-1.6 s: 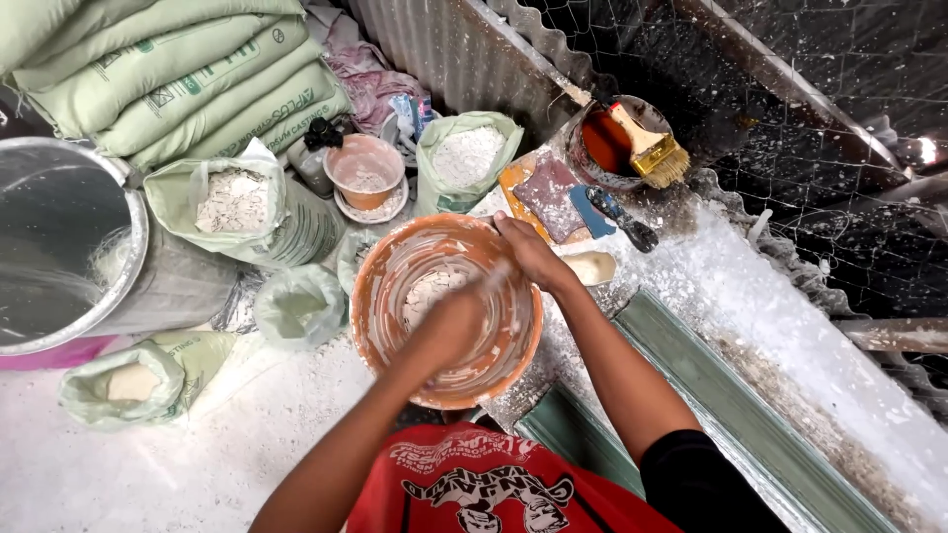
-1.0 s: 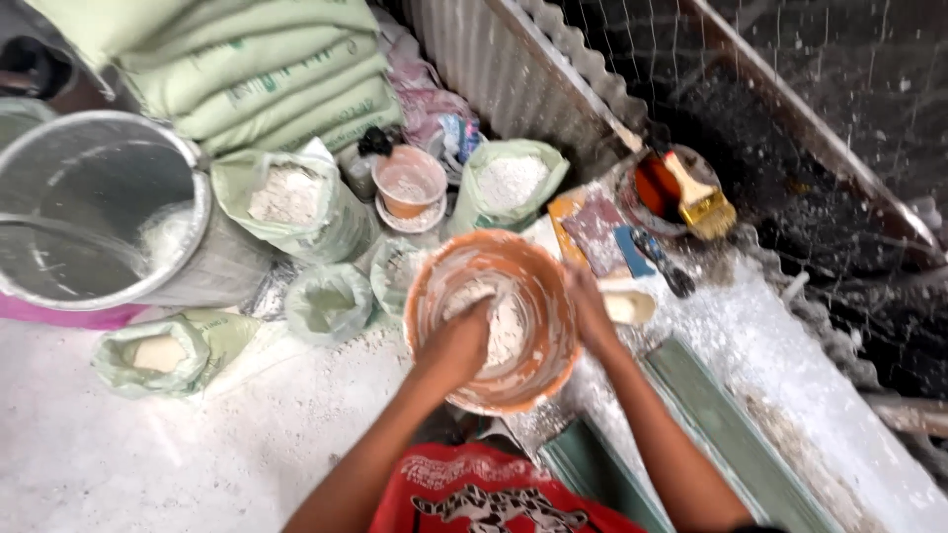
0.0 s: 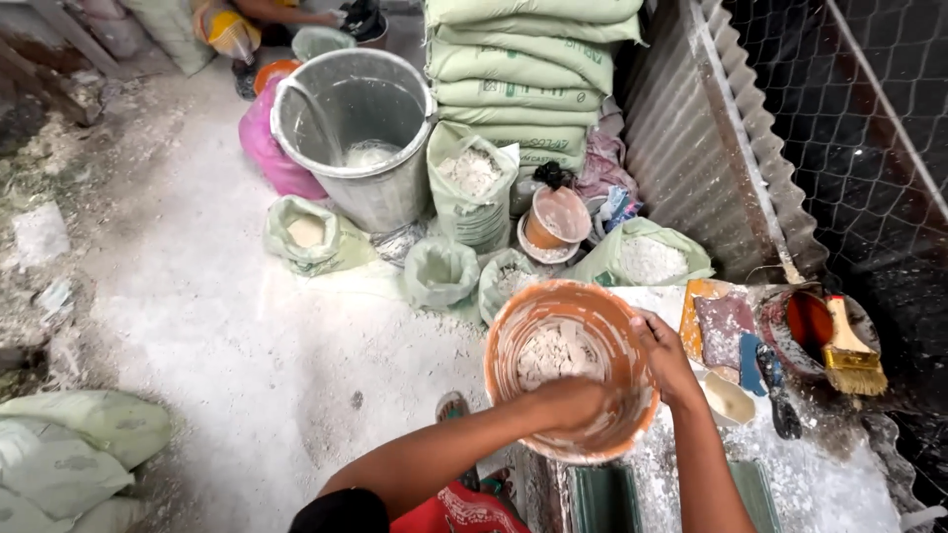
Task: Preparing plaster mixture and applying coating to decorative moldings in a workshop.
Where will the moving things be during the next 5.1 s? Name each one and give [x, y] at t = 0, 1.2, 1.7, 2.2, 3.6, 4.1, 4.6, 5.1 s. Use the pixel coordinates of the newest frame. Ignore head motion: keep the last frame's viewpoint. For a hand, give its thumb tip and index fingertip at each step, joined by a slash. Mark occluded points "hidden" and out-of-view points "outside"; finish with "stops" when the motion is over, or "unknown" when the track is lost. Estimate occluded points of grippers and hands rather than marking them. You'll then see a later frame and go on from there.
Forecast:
orange plastic bucket: [572, 370] [590, 355] [574, 354] [570, 347] [596, 330] [589, 334] [597, 326] [595, 334]
scraper with purple and yellow handle: hidden [634, 379] [607, 302] [637, 311] [626, 369] [638, 316] stops
left hand: [603, 409]/[601, 417] [601, 369]/[615, 385] [586, 307]/[598, 299] [621, 323]/[624, 323] [616, 370]/[616, 374] [635, 314]/[647, 313] [623, 362]/[629, 362] [626, 325]/[622, 328]
right hand: [640, 317]/[629, 309] [623, 278]/[611, 274] [665, 355]/[663, 352] [670, 340]/[663, 329] [678, 287]/[665, 305] [670, 371]/[669, 366] [685, 306]/[668, 307] [672, 285]/[659, 297]

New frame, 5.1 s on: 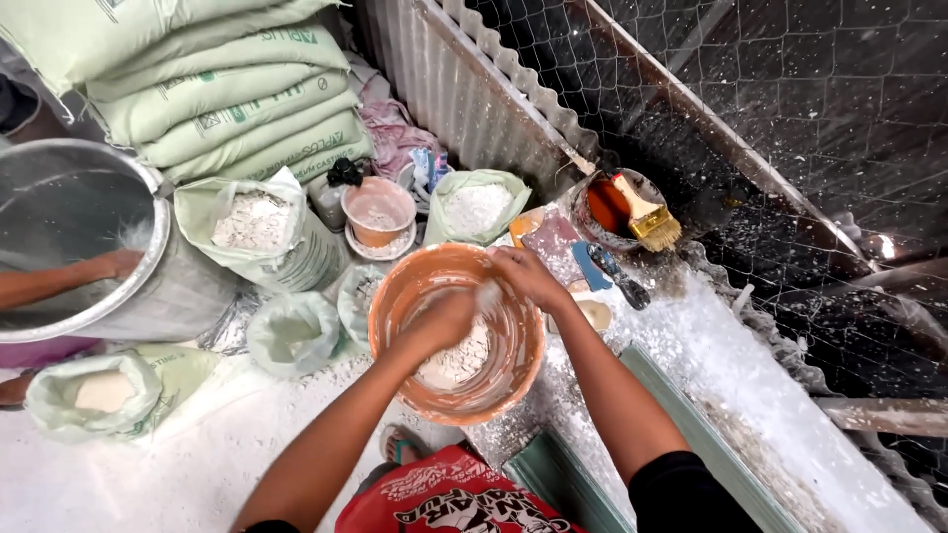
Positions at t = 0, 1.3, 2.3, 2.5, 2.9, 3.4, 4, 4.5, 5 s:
orange plastic bucket: [456, 333] [458, 338] [465, 334] [469, 332] [473, 333] [475, 338] [468, 364] [467, 366] [460, 368]
scraper with purple and yellow handle: [478, 301] [429, 345] [420, 335] [520, 348] [515, 343] [492, 354] [450, 320] [427, 343] [410, 329]
left hand: [473, 318]/[473, 318] [492, 351]/[497, 350] [479, 325]/[480, 329] [502, 364]/[505, 366] [509, 346]/[511, 350] [486, 379]/[490, 362] [481, 321]/[474, 325] [480, 306]/[477, 322] [466, 317]/[461, 316]
right hand: [493, 249]/[489, 265] [526, 275]/[515, 276] [545, 295]/[536, 285] [549, 282]/[537, 278] [533, 266]/[521, 265] [515, 260]/[501, 260] [458, 298]/[448, 293] stops

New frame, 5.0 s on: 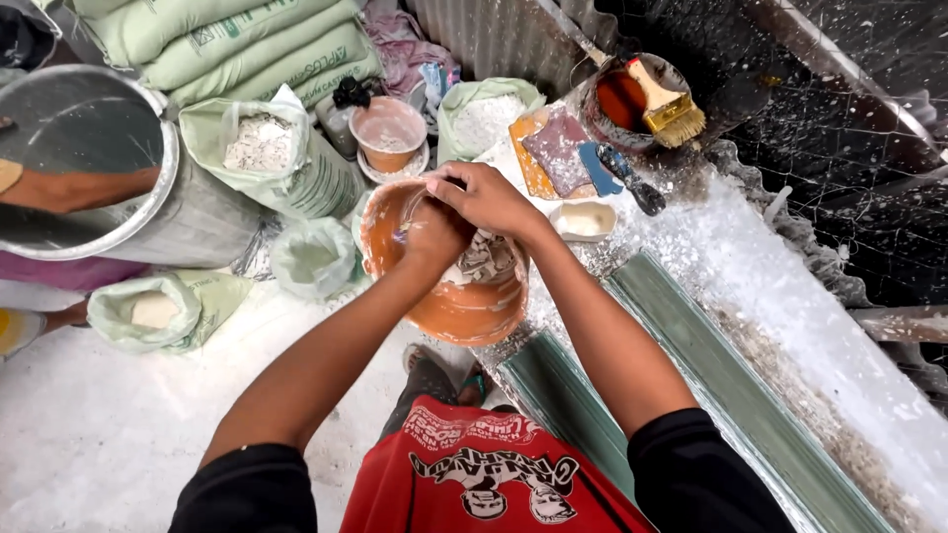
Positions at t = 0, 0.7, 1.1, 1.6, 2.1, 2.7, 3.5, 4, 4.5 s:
orange plastic bucket: [444, 261] [437, 278] [447, 266] [454, 270] [455, 276] [469, 270] [467, 271] [462, 274] [459, 257]
scraper with purple and yellow handle: [406, 232] hidden hidden hidden hidden [509, 317] [497, 322] [542, 322] [496, 342]
left hand: [462, 220]/[458, 219] [464, 261]/[458, 275] [457, 224]/[454, 207] [509, 229]/[506, 230] [511, 294]/[502, 299] [521, 272]/[519, 278] [512, 289]/[504, 290] [547, 278]/[548, 303] [529, 308]/[516, 298]
right hand: [434, 184]/[427, 184] [415, 215]/[412, 208] [443, 200]/[435, 195] [449, 199]/[441, 197] [443, 206]/[434, 203] [475, 202]/[467, 199] [474, 205]/[466, 201] [462, 210]/[454, 206] [474, 184]/[469, 178]

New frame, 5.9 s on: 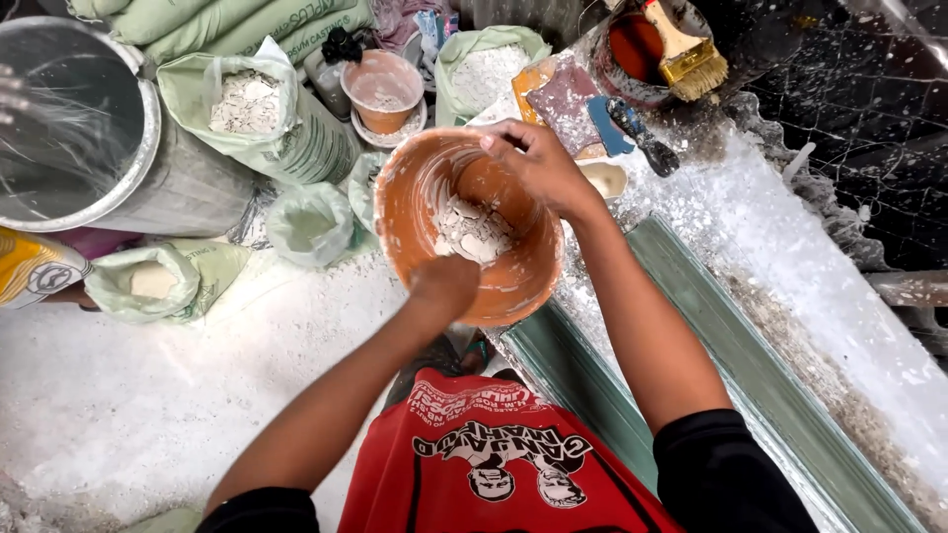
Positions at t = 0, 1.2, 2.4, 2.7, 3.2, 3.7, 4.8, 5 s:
orange plastic bucket: [468, 227] [481, 193] [502, 228] [503, 253] [477, 243] stops
scraper with purple and yellow handle: hidden hidden [492, 302] [520, 304] [557, 285] [500, 288] [505, 247] [490, 256]
left hand: [460, 277]/[455, 292] [483, 241]/[482, 236] [510, 249]/[510, 239] [537, 256]/[530, 270] [530, 251]/[521, 251] [528, 252]/[527, 244] [507, 231]/[500, 231] [501, 228]/[496, 231]
right hand: [486, 141]/[478, 139] [565, 195]/[582, 177] [566, 188]/[562, 143] [523, 206]/[504, 178] [487, 181]/[475, 168] [480, 175]/[468, 162] [468, 187]/[457, 177] [464, 191]/[454, 184]

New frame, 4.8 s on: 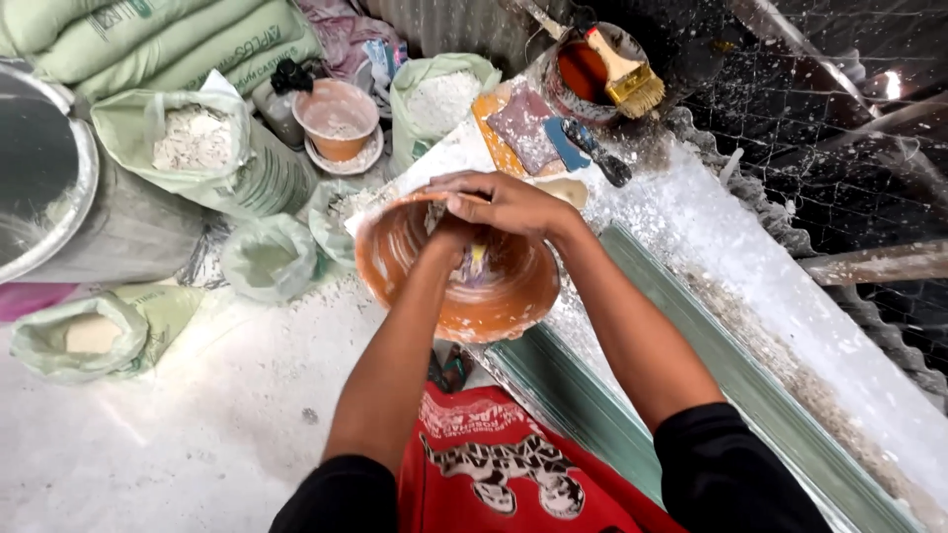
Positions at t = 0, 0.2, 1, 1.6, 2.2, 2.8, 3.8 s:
orange plastic bucket: [458, 265] [458, 266] [409, 228] [403, 214] [416, 209] [406, 204] [401, 206]
scraper with purple and yellow handle: [476, 262] [462, 272] hidden hidden [409, 291] [330, 144] [338, 139]
left hand: [477, 247]/[470, 247] [470, 244]/[465, 247] [436, 299]/[429, 302] [398, 290]/[389, 300] [394, 298]/[404, 307] [408, 149]/[405, 148] [363, 136]/[376, 132]
right hand: [446, 206]/[432, 198] [443, 211]/[430, 204] [412, 152]/[414, 151] [425, 141]/[423, 140] [456, 141]/[455, 137] [431, 135]/[432, 140] [423, 129]/[424, 139]

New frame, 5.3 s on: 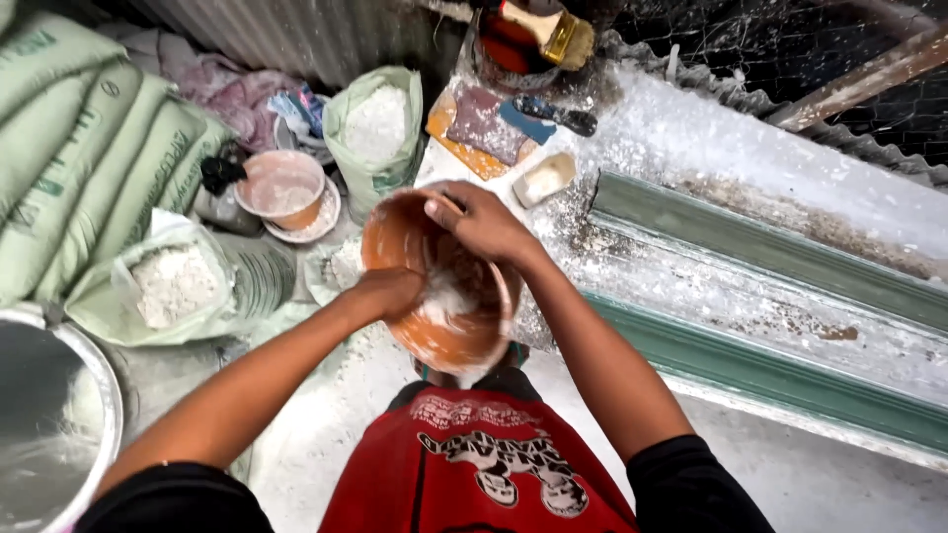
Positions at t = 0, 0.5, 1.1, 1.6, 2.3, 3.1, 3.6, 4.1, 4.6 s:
orange plastic bucket: [440, 283] [448, 282] [450, 290] [464, 281] [455, 244] [445, 215] [546, 236] [515, 262] [280, 315]
scraper with purple and yellow handle: [430, 293] hidden hidden hidden [475, 277] [457, 253] [394, 220] [460, 163] [460, 163]
left hand: [417, 299]/[413, 302] [433, 270]/[428, 275] [468, 253]/[456, 264] [470, 256]/[465, 264] [495, 237]/[498, 244] [459, 287]/[454, 294] [390, 183]/[401, 196] [421, 261]/[437, 256] [189, 367]/[239, 352]
right hand: [432, 209]/[424, 196] [458, 215]/[447, 197] [462, 225]/[457, 209] [492, 216]/[480, 196] [495, 204]/[485, 191] [476, 165]/[468, 144] [612, 229]/[619, 194] [611, 259]/[597, 256] [366, 253]/[349, 254]

